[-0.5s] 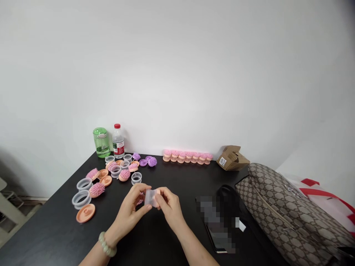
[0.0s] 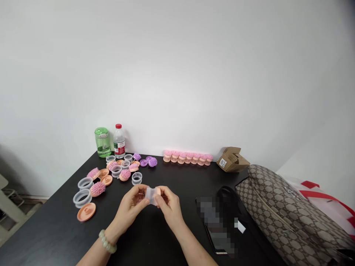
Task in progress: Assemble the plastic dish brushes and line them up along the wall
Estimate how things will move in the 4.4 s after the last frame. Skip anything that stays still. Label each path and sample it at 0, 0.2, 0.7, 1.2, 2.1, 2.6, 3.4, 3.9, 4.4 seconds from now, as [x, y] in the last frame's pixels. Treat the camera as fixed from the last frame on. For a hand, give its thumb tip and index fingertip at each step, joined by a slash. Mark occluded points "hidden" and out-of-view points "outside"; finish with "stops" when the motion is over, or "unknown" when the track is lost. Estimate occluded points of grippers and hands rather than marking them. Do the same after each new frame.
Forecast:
clear brush body with peach cap: [152, 196] [152, 195] [131, 188] [124, 185] [143, 195] [143, 198] [145, 201] [147, 201] [148, 198]
pink brush head: [140, 197] [140, 197] [140, 197] [137, 198] [156, 194] [155, 197] [154, 201] [156, 201] [156, 197]
left hand: [151, 197]/[151, 191] [151, 199]/[151, 190] [133, 186]/[133, 178] [125, 181]/[125, 177] [148, 206]/[146, 189] [150, 206]/[148, 191] [150, 200]/[149, 198] [154, 211]/[151, 196] [146, 191]/[149, 195]
right hand: [156, 194]/[154, 194] [156, 193]/[154, 193] [149, 201]/[150, 184] [132, 219]/[131, 202] [153, 197]/[157, 186] [152, 203]/[155, 189] [151, 208]/[154, 195] [153, 197]/[154, 193] [153, 197]/[155, 192]

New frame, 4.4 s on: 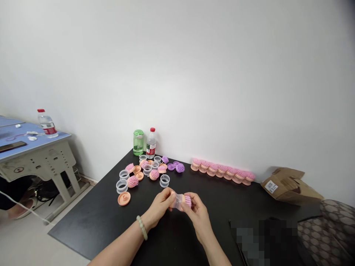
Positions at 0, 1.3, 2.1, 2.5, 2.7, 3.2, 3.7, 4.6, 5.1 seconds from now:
clear brush body with peach cap: [177, 201] [189, 193] [248, 186] stops
pink brush head: [186, 202] [199, 193] [252, 181] stops
purple brush head: [180, 168] [180, 168] [180, 168] [180, 168] [180, 168] [175, 164] [185, 196] [191, 211] [193, 207]
purple round cap: [171, 167] [171, 167] [171, 167] [171, 167] [171, 167] [170, 168] [179, 201] [174, 211] [174, 211]
clear plastic brush body: [165, 180] [165, 180] [165, 180] [165, 180] [165, 180] [165, 180] [165, 180] [165, 180] [169, 188]
left hand: [177, 193]/[178, 198] [177, 207]/[177, 192] [172, 212]/[179, 196] [175, 219]/[183, 199] [175, 219]/[181, 199] [174, 221]/[180, 198] [169, 206]/[173, 192] [173, 208]/[175, 194] [168, 194]/[169, 190]
right hand: [182, 201]/[183, 197] [194, 193]/[200, 184] [250, 182]/[259, 179] [219, 177]/[221, 170] [187, 176]/[186, 165] [172, 170]/[170, 167] [181, 205]/[177, 200] [189, 215]/[186, 201] [190, 210]/[191, 197]

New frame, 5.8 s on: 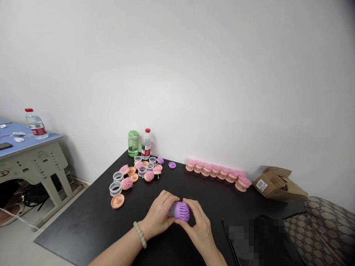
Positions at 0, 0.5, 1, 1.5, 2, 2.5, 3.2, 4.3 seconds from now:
purple brush head: [183, 211] [183, 215] [180, 209] [180, 210] [177, 206] [165, 188] [165, 196] [171, 205]
purple round cap: [168, 212] [168, 212] [168, 212] [168, 212] [168, 212] [168, 212] [178, 210] [182, 215]
clear plastic brush body: [174, 210] [173, 214] [172, 209] [173, 210] [170, 206] [164, 196] [173, 201] [178, 211]
left hand: [178, 215]/[180, 202] [184, 230]/[180, 201] [174, 214]/[176, 197] [175, 215]/[176, 199] [173, 211]/[175, 196] [169, 199]/[163, 185] [175, 207]/[168, 192] [181, 224]/[175, 201]
right hand: [178, 216]/[183, 201] [177, 222]/[179, 201] [180, 218]/[182, 195] [180, 216]/[184, 196] [180, 214]/[185, 194] [177, 214]/[177, 198] [177, 217]/[182, 198] [181, 206]/[180, 206]

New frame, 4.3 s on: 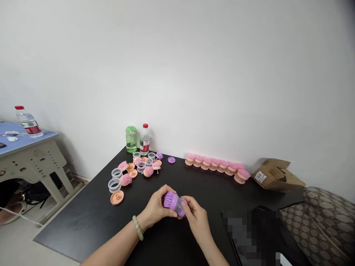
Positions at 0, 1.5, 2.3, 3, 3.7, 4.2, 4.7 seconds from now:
left hand: [181, 219]/[175, 196] [179, 217]/[176, 195] [176, 195]/[171, 198] [178, 204]/[176, 193] [180, 209]/[178, 193] [181, 218]/[180, 192] [179, 210]/[177, 191]
right hand: [181, 201]/[179, 201] [184, 197]/[178, 210] [178, 209]/[178, 193] [182, 203]/[180, 201] [184, 201]/[181, 200] [186, 195]/[181, 210] [184, 197]/[179, 201]

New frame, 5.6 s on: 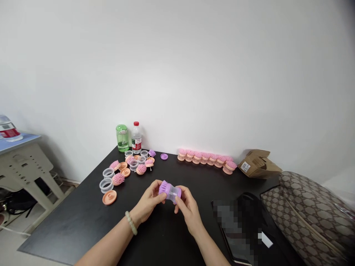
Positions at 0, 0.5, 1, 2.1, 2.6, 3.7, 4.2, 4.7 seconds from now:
left hand: [167, 193]/[168, 186] [167, 198]/[166, 182] [169, 195]/[169, 190] [171, 201]/[167, 194] [173, 204]/[168, 190] [171, 203]/[165, 188] stops
right hand: [175, 195]/[174, 190] [173, 197]/[173, 192] [176, 193]/[173, 193] [175, 198]/[174, 195] [173, 203]/[174, 185] [177, 193]/[171, 193] [174, 199]/[174, 191] [174, 199]/[175, 188]

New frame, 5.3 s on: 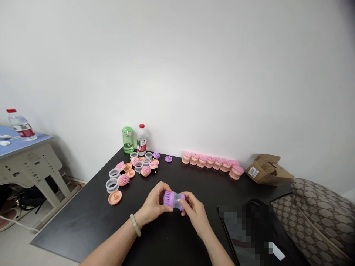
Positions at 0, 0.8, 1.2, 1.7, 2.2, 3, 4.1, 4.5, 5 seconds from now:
purple brush head: [169, 199] [171, 200] [188, 188] [229, 172] [230, 169] stops
purple round cap: [182, 202] [180, 205] [188, 197] [225, 177] [225, 176] stops
clear plastic brush body: [177, 200] [177, 204] [188, 195] [226, 176] [227, 174] stops
pink brush head: [154, 165] [154, 165] [154, 165] [154, 165] [154, 165] [155, 175] [179, 192] [177, 194] [177, 195]
clear plastic brush body: [112, 185] [112, 185] [112, 185] [112, 185] [112, 185] [112, 185] [124, 173] [167, 198] [166, 198]
left hand: [178, 211]/[170, 195] [173, 208]/[175, 193] [168, 204]/[173, 188] [167, 205]/[176, 190] [168, 213]/[179, 195] [167, 202]/[168, 195] [128, 173]/[124, 166] [171, 202]/[172, 194] [177, 207]/[173, 195]
right hand: [180, 197]/[179, 199] [178, 209]/[174, 197] [187, 200]/[189, 195] [226, 176]/[230, 175] [210, 170]/[213, 167] [157, 178]/[154, 173] [174, 196]/[180, 189] [171, 201]/[179, 193] [171, 204]/[179, 195]

